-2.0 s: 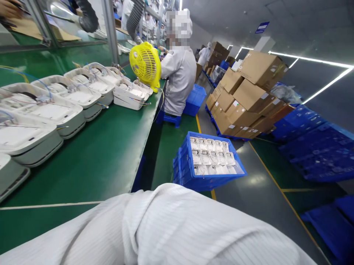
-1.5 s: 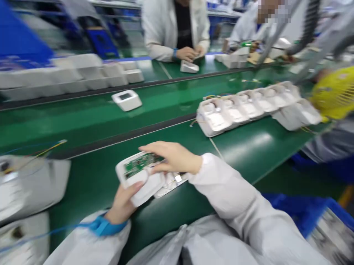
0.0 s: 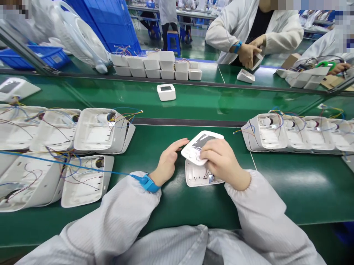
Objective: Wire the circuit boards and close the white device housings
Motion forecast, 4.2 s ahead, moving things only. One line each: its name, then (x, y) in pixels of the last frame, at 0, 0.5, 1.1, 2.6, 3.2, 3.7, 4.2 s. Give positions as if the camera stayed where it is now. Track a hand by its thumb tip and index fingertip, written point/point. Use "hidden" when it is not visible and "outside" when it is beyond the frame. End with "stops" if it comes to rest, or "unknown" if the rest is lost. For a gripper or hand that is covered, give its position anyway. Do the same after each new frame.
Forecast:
white display cover with circuit board: (201, 146) (193, 150) (186, 151) (192, 156) stops
left hand: (177, 154)/(189, 142) (194, 167)/(186, 137) (190, 171)/(188, 142) (193, 175)/(196, 146) (193, 174)/(194, 146) stops
right hand: (206, 154)/(201, 160) (201, 153)/(202, 143) (198, 161)/(198, 162) (193, 158)/(196, 161) (193, 160)/(196, 159) (200, 160)/(200, 158) (200, 171)/(197, 171)

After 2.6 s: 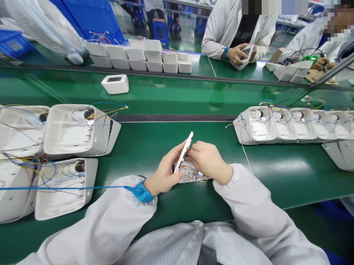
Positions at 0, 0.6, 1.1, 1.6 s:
right hand: (185, 155)/(190, 158) (185, 156)/(189, 156) (193, 156)/(193, 154) (193, 168)/(190, 167)

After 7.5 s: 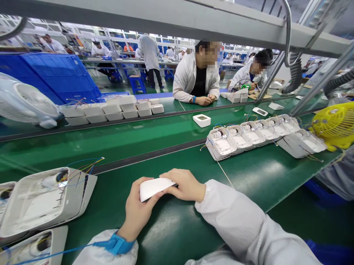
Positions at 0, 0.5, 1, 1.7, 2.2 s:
white display cover with circuit board: (157, 194) (163, 177) (158, 132) stops
white housing base with wires: (156, 187) (163, 165) (158, 140) stops
left hand: (160, 188)/(150, 180) (160, 186)/(148, 170) (169, 194)/(170, 184) unknown
right hand: (161, 193)/(159, 178) (171, 170)/(172, 162) (178, 158)/(179, 146) (169, 177)/(166, 176) (167, 182)/(166, 178)

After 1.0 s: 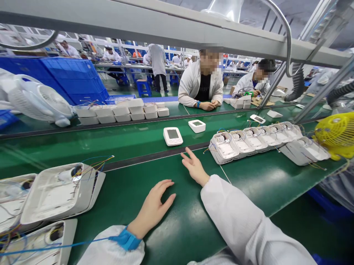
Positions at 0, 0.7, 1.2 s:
right hand: (183, 160)/(184, 148) (174, 178)/(171, 176) (171, 182)/(170, 178)

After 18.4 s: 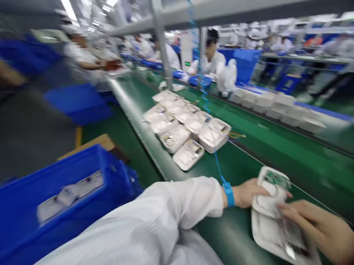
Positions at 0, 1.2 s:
left hand: (271, 196)/(284, 194) (279, 209)/(284, 196)
right hand: (295, 206)/(292, 209) (286, 196)/(286, 204)

